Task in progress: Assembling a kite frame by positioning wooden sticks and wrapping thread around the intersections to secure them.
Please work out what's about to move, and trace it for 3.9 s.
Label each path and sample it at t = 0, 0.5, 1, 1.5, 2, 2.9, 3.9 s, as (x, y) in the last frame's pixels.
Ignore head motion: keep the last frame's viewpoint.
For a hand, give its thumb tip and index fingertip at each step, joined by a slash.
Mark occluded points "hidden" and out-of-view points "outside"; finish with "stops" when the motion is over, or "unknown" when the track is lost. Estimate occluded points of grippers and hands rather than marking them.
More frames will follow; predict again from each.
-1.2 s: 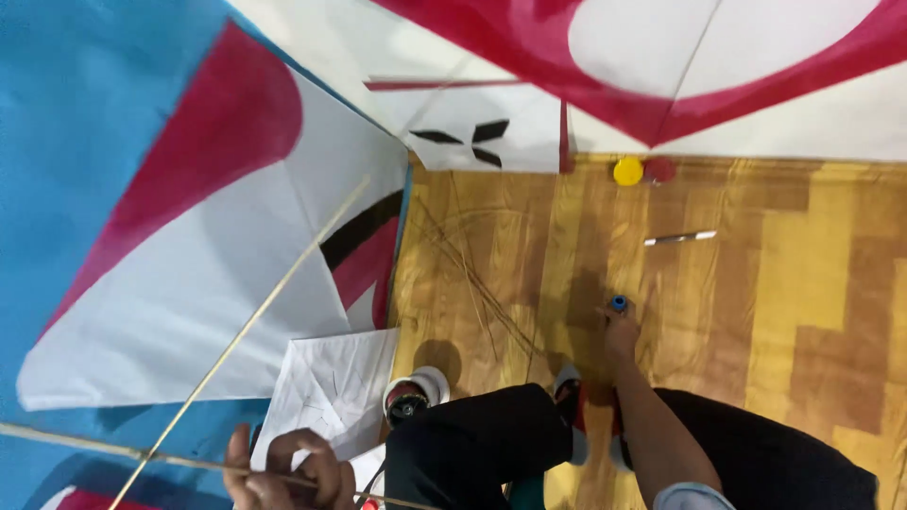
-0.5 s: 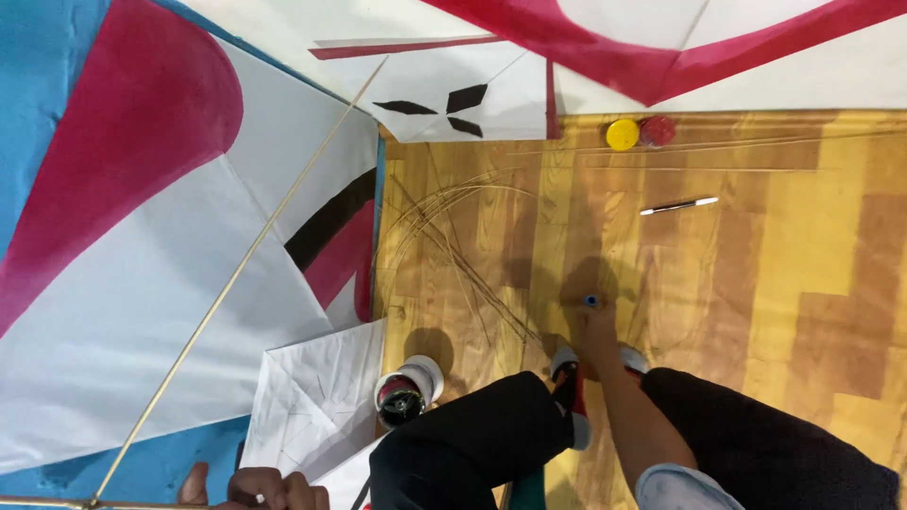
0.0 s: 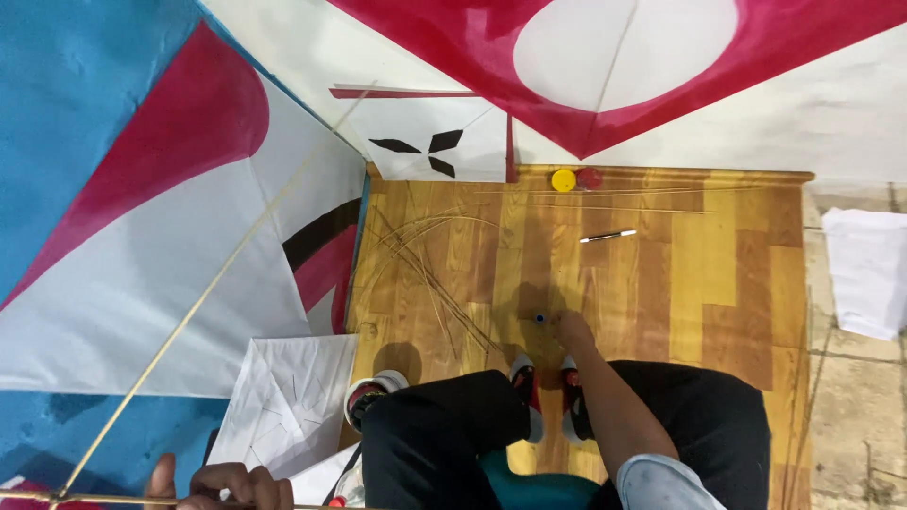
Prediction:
crossed wooden stick kite frame: (58, 497) outside outside outside outside outside outside
right hand: (557, 325)/(553, 323) (557, 307)/(556, 315) (568, 298)/(548, 321) unknown

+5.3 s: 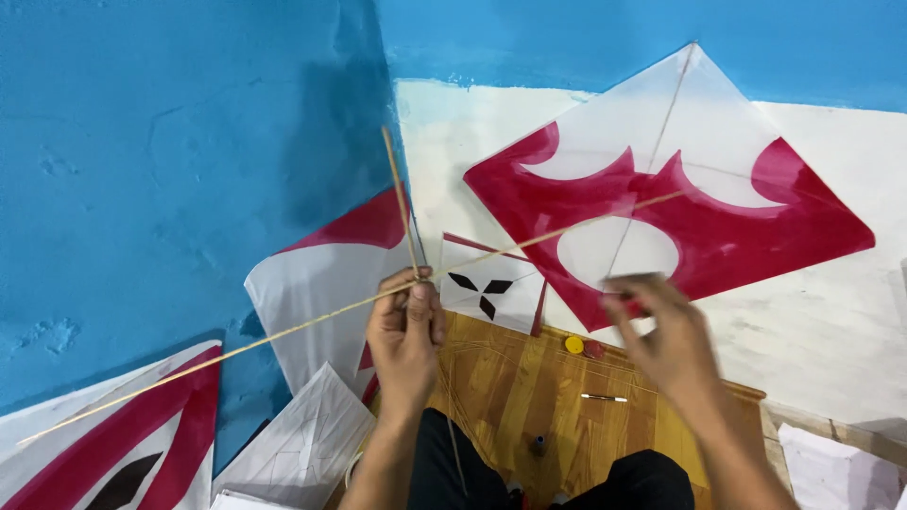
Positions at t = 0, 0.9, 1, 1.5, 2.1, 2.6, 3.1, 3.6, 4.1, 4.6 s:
crossed wooden stick kite frame: (418, 280) (477, 304) (489, 311) (492, 323) (481, 318) (472, 321) (470, 323) (483, 327) (471, 331) (481, 317)
left hand: (419, 288)/(432, 273) (478, 317)/(485, 303) (490, 323)/(489, 307) (491, 335)/(491, 320) (479, 330)/(479, 316) (476, 332)/(475, 321) (471, 333)/(470, 321) (481, 344)/(482, 327) (470, 345)/(472, 330) (471, 395)/(486, 382)
right hand: (602, 308)/(599, 284) (532, 355)/(528, 340) (530, 341)/(533, 321) (503, 325)/(500, 317) (511, 321)/(509, 290) (499, 323)/(497, 312) (499, 317)/(495, 305) (492, 319)/(496, 314) (478, 336)/(480, 318) (483, 327)/(480, 321)

